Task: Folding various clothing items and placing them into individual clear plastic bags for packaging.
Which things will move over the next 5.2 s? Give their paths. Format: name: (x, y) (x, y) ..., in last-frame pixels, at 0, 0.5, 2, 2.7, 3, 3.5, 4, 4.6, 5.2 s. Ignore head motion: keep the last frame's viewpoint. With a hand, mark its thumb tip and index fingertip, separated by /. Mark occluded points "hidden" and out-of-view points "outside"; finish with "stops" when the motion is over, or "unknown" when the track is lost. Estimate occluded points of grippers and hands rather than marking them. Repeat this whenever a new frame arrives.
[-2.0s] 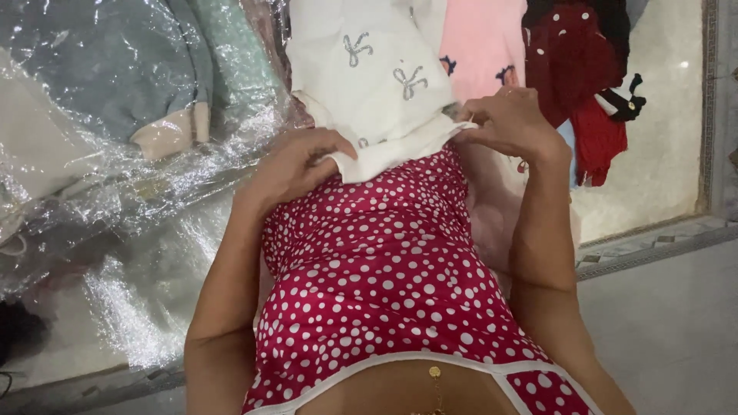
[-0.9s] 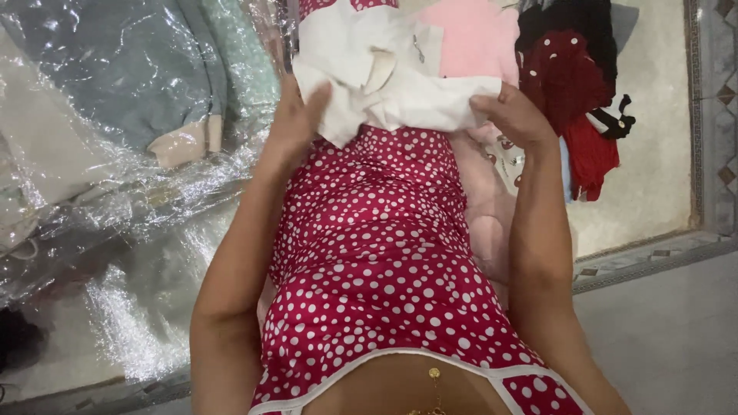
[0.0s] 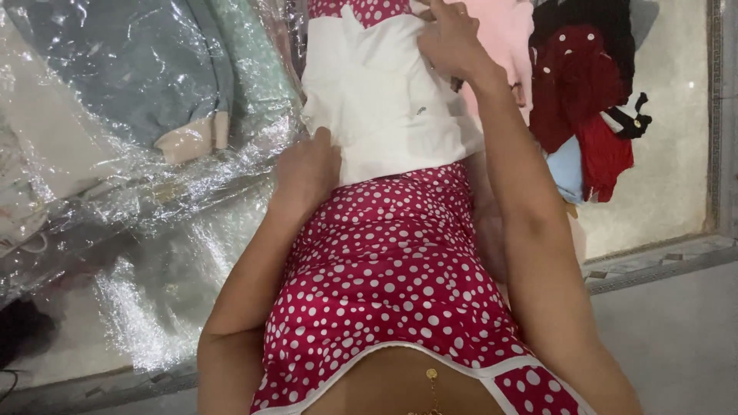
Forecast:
white garment with bow pattern: (381, 101) (404, 87) (380, 107) (385, 86) (375, 85) (398, 87) (377, 91) (375, 103) (398, 117)
clear plastic bag: (156, 288) (156, 288) (156, 288) (156, 288) (156, 288) (156, 288) (156, 288) (176, 298) outside
left hand: (332, 151)/(322, 147) (357, 95)/(339, 56) (355, 71)/(329, 28) (310, 62)/(281, 3) (363, 54)/(352, 25) (415, 123)/(400, 74) (245, 231)/(237, 233) (209, 255)/(212, 260) outside
right hand: (426, 41)/(420, 8) (474, 25)/(475, 17) (405, 110)/(405, 60) (319, 118)/(342, 52) (383, 111)/(389, 45) (444, 71)/(470, 25) (414, 78)/(415, 43) (409, 81)/(413, 54) (432, 40)/outside

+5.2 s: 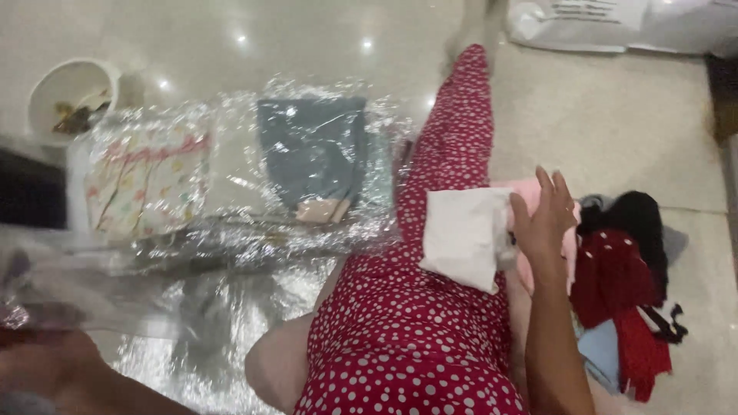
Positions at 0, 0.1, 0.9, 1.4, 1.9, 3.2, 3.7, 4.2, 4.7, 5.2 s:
white garment with bow pattern: (467, 234) (467, 234) (467, 234) (467, 234) (467, 234) (467, 234) (465, 236) (544, 274) (530, 232) (486, 208)
clear plastic bag: (86, 288) (104, 237) (548, 125) (585, 166) (538, 195) (504, 192) (503, 193) (502, 194) (474, 210) (494, 218)
left hand: (16, 303)/(43, 304) (54, 283)/(67, 283) (505, 179)/(505, 170) (498, 176)/(497, 174) unknown
right hand: (514, 201)/(537, 173) (511, 195)/(533, 165) (563, 248)/(535, 183) (556, 187)/(552, 173) (571, 195)/(564, 195) (537, 213)/(554, 202) (470, 232)/(507, 220) (568, 281)/(567, 258) (541, 242)/(538, 220) (515, 233)/(525, 216)

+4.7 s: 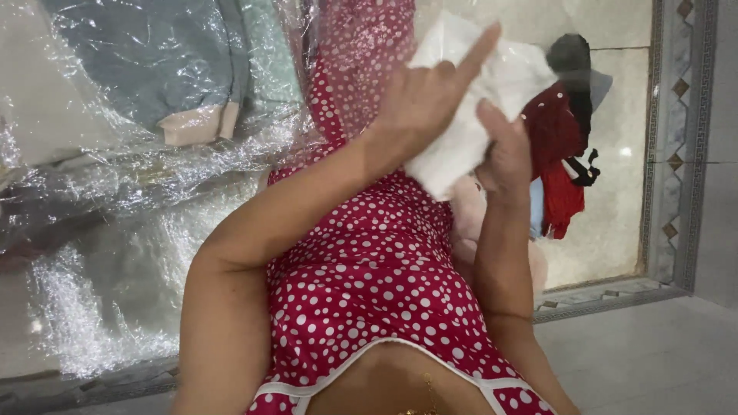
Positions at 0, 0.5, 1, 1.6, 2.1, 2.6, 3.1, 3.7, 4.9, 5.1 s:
white garment with bow pattern: (473, 104) (421, 81) (402, 13) (402, 16) (412, 11) hidden hidden (394, 56) (386, 64) (399, 57)
clear plastic bag: (398, 75) (431, 87) (421, 94) (431, 101) (429, 94) (493, 16) (503, 41) (399, 85) (391, 76) (406, 70)
left hand: (450, 69)/(486, 23) (464, 138)/(499, 97) (469, 185)/(466, 129) (357, 81)/(367, 82) (355, 59)/(360, 54) outside outside (368, 17)/outside (416, 109)/(409, 67) (417, 129)/(411, 75)
right hand: (485, 113)/(481, 87) (456, 108)/(466, 86) (426, 41)/(453, 20) (628, 95)/(623, 94) (517, 31)/(516, 40) (636, 8)/(623, 13) (629, 55)/(627, 59) (395, 194)/(386, 180) (419, 85)/(448, 79) (429, 79)/(471, 57)

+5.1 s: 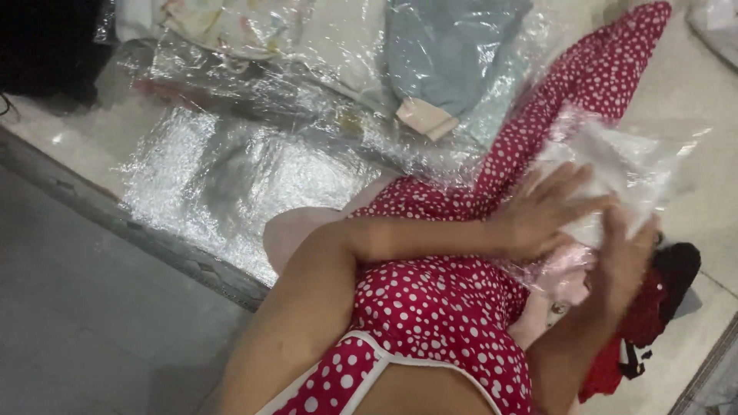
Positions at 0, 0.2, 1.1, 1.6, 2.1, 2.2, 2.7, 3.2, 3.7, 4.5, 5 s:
white garment with bow pattern: (605, 179) (633, 121) hidden hidden (411, 9) stops
clear plastic bag: (600, 190) (621, 134) hidden hidden (412, 16) stops
pink strawberry-print garment: (571, 263) (571, 263) (571, 263) (571, 263) (571, 263) (650, 244) (732, 271) (685, 209) (658, 210) (665, 209) (698, 225)
left hand: (565, 237)/(608, 198) (596, 245)/(621, 230) (583, 272)/(599, 274) (547, 222)/(555, 225) (540, 225)/(550, 228) (539, 226)/(549, 230) (556, 216)/(570, 212) (564, 185)/(558, 158) (553, 231)/(604, 178) (578, 154)/(567, 140) (582, 205)/(588, 188)
right hand: (614, 210)/(652, 217) (684, 162)/(705, 158) (621, 198)/(624, 183) (618, 226)/(654, 240) (601, 239)/(637, 245) (600, 233)/(632, 242) (655, 268)/(684, 271) (632, 192)/(680, 174) (633, 241)/(599, 232) (632, 227)/(654, 218) (653, 235)/(658, 230)

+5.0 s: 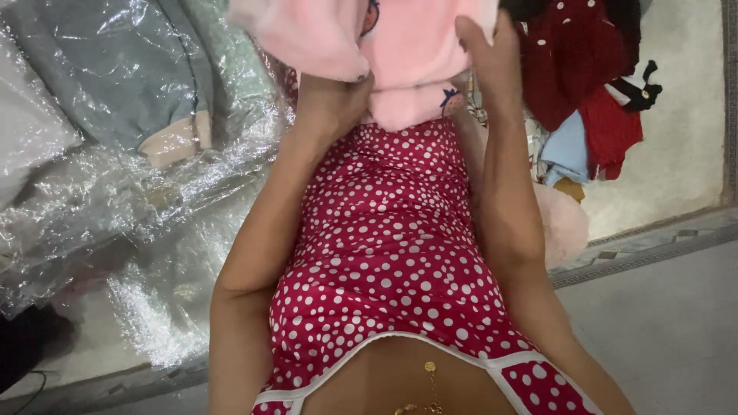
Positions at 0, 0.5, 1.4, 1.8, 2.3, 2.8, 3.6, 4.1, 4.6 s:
pink strawberry-print garment: (381, 48) (330, 53) (383, 64) (357, 62) (310, 78) (339, 67) (350, 65) (332, 81) (315, 97)
left hand: (369, 78)/(361, 55) (268, 28)/(260, 7) (278, 70)/(287, 57) (225, 73)/(238, 56) (266, 68)/(273, 59) (414, 132)/(398, 65) (329, 167)/(335, 157) (235, 238)/(194, 234) (191, 259)/(189, 257)
right hand: (461, 26)/(470, 9) (381, 44)/(402, 7) (553, 52)/(557, 38) (560, 36)/outside (431, 64)/(436, 41) (488, 30)/outside (410, 4)/outside unknown

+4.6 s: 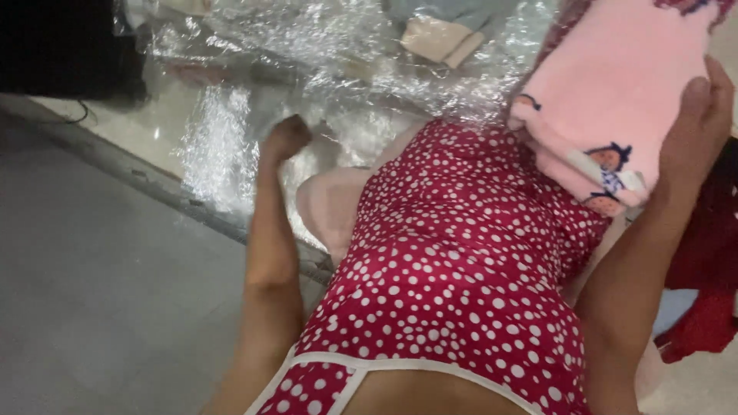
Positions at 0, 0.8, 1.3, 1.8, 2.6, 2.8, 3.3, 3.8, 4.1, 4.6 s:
pink strawberry-print garment: (611, 98) (622, 100) (710, 123) (710, 123) (710, 123) (710, 123) (685, 146) outside outside outside
clear plastic bag: (277, 156) hidden hidden outside outside outside outside outside outside outside
right hand: (696, 87)/(708, 62) (720, 91)/outside outside outside outside outside (685, 159)/(701, 114) outside outside (737, 218)/outside

